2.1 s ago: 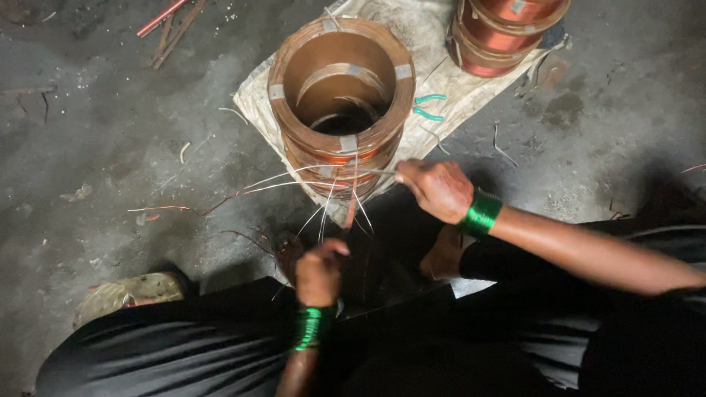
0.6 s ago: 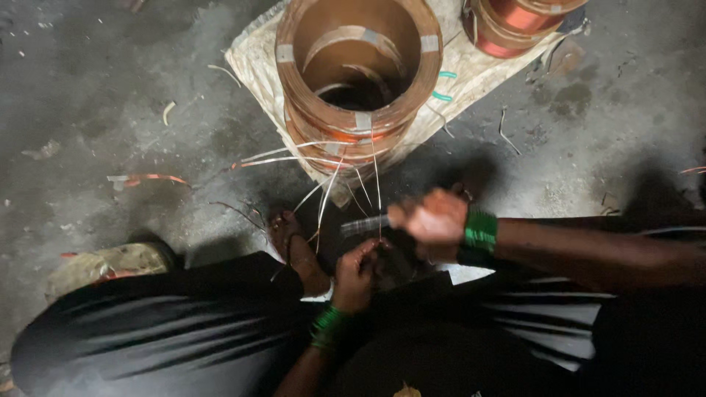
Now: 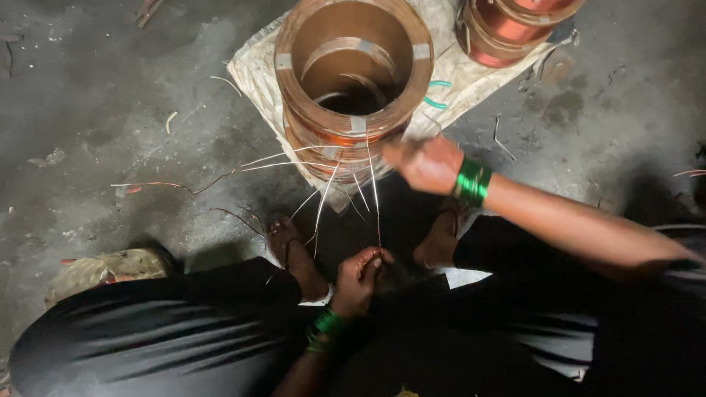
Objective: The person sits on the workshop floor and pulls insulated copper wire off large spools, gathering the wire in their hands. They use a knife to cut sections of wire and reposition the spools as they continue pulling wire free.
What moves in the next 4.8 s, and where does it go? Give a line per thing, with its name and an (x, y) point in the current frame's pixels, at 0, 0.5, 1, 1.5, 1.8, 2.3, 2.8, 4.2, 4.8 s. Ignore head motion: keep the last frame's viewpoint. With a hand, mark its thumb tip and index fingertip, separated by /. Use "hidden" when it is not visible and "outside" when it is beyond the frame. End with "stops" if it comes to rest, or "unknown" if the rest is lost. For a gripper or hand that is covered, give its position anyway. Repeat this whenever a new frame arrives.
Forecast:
steel knife: (381, 153) (386, 159) (385, 167) (372, 198) (372, 198) (385, 144) hidden hidden (378, 194)
left hand: (381, 261)/(388, 263) (369, 267)/(379, 258) (370, 257)/(383, 246) (376, 261)/(385, 254) (376, 260)/(385, 255) (381, 260)/(391, 259) (370, 269)/(369, 245) (362, 262)/(374, 247) (352, 267)/(363, 249)
right hand: (402, 182)/(395, 174) (384, 179)/(375, 167) (376, 181)/(373, 174) (384, 193)/(385, 183) (397, 162)/(398, 159) (402, 180)/(402, 177) (409, 202)/(415, 204) (387, 201)/(378, 189) (399, 214)/(393, 217)

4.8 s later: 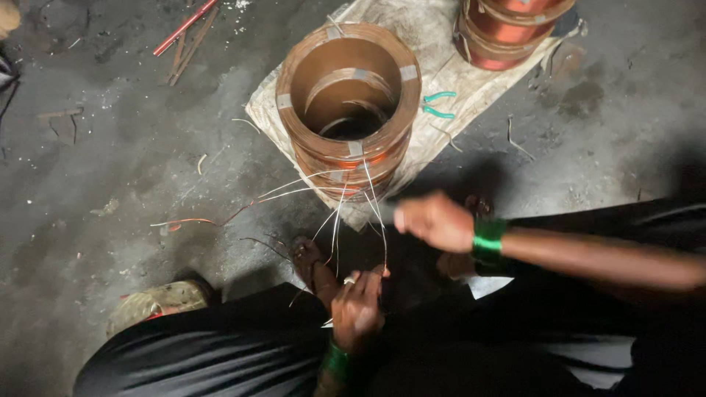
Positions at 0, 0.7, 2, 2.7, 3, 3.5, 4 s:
steel knife: (386, 212) (380, 159) hidden hidden hidden (387, 259) hidden
left hand: (370, 285)/(379, 266) (385, 281)/(393, 263) (395, 283)/(402, 275) (384, 285)/(377, 256) (387, 284)/(378, 262) (382, 291)/(384, 274) (383, 285)/(391, 282)
right hand: (409, 229)/(404, 232) (376, 172)/(370, 181) (393, 201)/(392, 196) (422, 213)/(406, 198) (420, 228)/(409, 206) (407, 243)/(402, 233) (396, 212)/(392, 209)

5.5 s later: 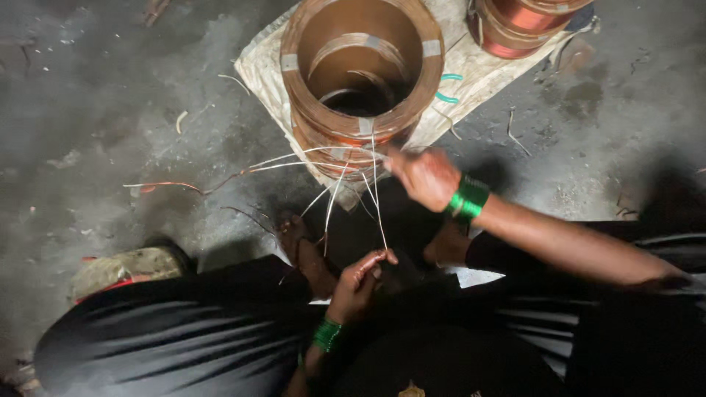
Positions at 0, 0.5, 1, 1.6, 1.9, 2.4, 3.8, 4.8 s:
steel knife: (377, 154) (382, 142) (373, 229) (378, 179) (380, 153) (392, 147) hidden outside
thin wire lead: (377, 198) (371, 194) (376, 192) (370, 197) (369, 198) (349, 203) (373, 191) hidden
left hand: (380, 268)/(391, 254) (383, 266)/(393, 263) (377, 266)/(389, 256) (382, 277)/(384, 274) (382, 276)/(387, 272) (334, 281)/(350, 263) (366, 269)/(375, 255) (487, 17)/outside
right hand: (396, 166)/(396, 163) (391, 166)/(389, 165) (401, 215)/(397, 206) (392, 196)/(387, 190) (403, 181)/(403, 178) (373, 163)/(376, 158) (398, 209)/(390, 198) outside

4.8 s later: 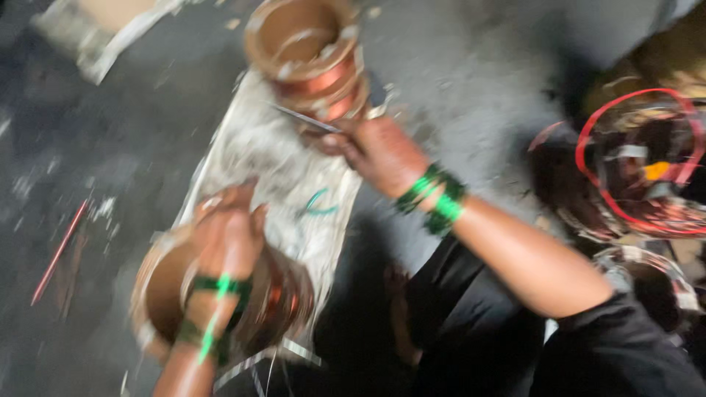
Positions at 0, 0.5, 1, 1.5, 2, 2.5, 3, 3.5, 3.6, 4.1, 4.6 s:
steel knife: (317, 122) (349, 89) (381, 55) (414, 21) (193, 182) (216, 216) (198, 249) (183, 264) (186, 261) (189, 255) (251, 257)
copper wire spool with cardboard core: (306, 50) (357, 29) (361, 37) (353, 223) (105, 283) (124, 294) (126, 289) (123, 295) (122, 294) (116, 298) (127, 292)
left hand: (262, 214)/(246, 196) (381, 89)/(377, 67) (381, 101)/(375, 85) (278, 174)/(286, 163) (108, 270)/(112, 285) (132, 313)/(135, 299) (85, 364)/(99, 334) (105, 369)/(115, 336) (107, 367)/(118, 333) (107, 365)/(119, 331) (183, 318)/(164, 292)

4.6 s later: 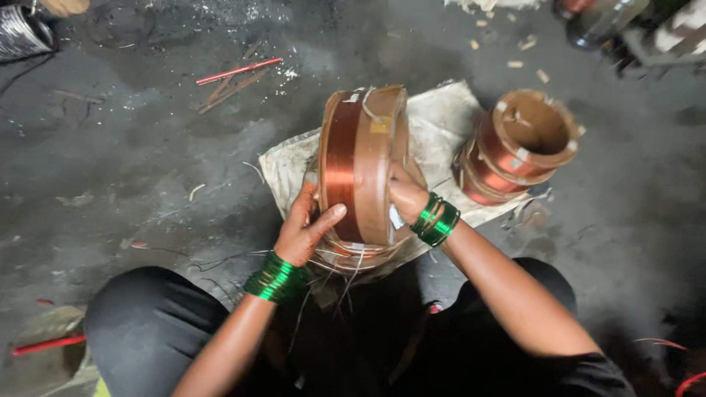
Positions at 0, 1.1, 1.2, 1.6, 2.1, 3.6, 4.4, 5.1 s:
steel knife: (396, 216) (414, 146) (416, 144) (420, 142) (437, 143) (483, 129) (438, 183) (435, 139)
copper wire spool with cardboard core: (363, 165) (373, 161) (374, 162) (373, 161) (380, 158) (385, 164) (370, 166) (374, 167)
left hand: (340, 211)/(333, 181) (327, 211)/(328, 210) (315, 232)/(322, 223) (234, 256)/(244, 248) (324, 174)/(342, 175) (391, 211)/(391, 187) (386, 214)/(389, 211) (392, 214)/(390, 212)
right hand: (370, 184)/(358, 173) (404, 162)/(405, 177) (399, 167)/(404, 177) (399, 169)/(415, 185) (408, 167)/(425, 183) (475, 146)/(463, 149) (404, 195)/(399, 185) (419, 179)/(420, 164)

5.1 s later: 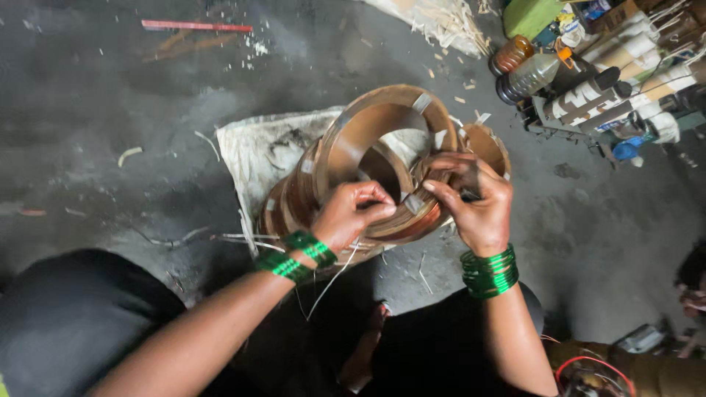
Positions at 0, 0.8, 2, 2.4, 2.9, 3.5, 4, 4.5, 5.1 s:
steel knife: (462, 149) (468, 159) (435, 198) (402, 227) (441, 209) (426, 222) (414, 233) (414, 246) (402, 240)
copper wire spool with cardboard core: (388, 163) (387, 173) (395, 129) (385, 173) (391, 176) (346, 229) (394, 172) stops
left hand: (392, 211)/(389, 209) (356, 178)/(366, 195) (373, 207)/(390, 156) (359, 228)/(371, 183) (371, 163)/(368, 160) (345, 214)/(345, 183) (401, 115)/(406, 124) (386, 213)/(380, 165) (383, 216)/(374, 163)
right hand: (439, 182)/(442, 168) (445, 156)/(435, 169) (397, 211)/(403, 197) (371, 244)/(384, 246) (421, 205)/(412, 203) (343, 325)/(355, 299) (387, 236)/(401, 222) (425, 259)/(429, 263) (421, 250)/(421, 247)

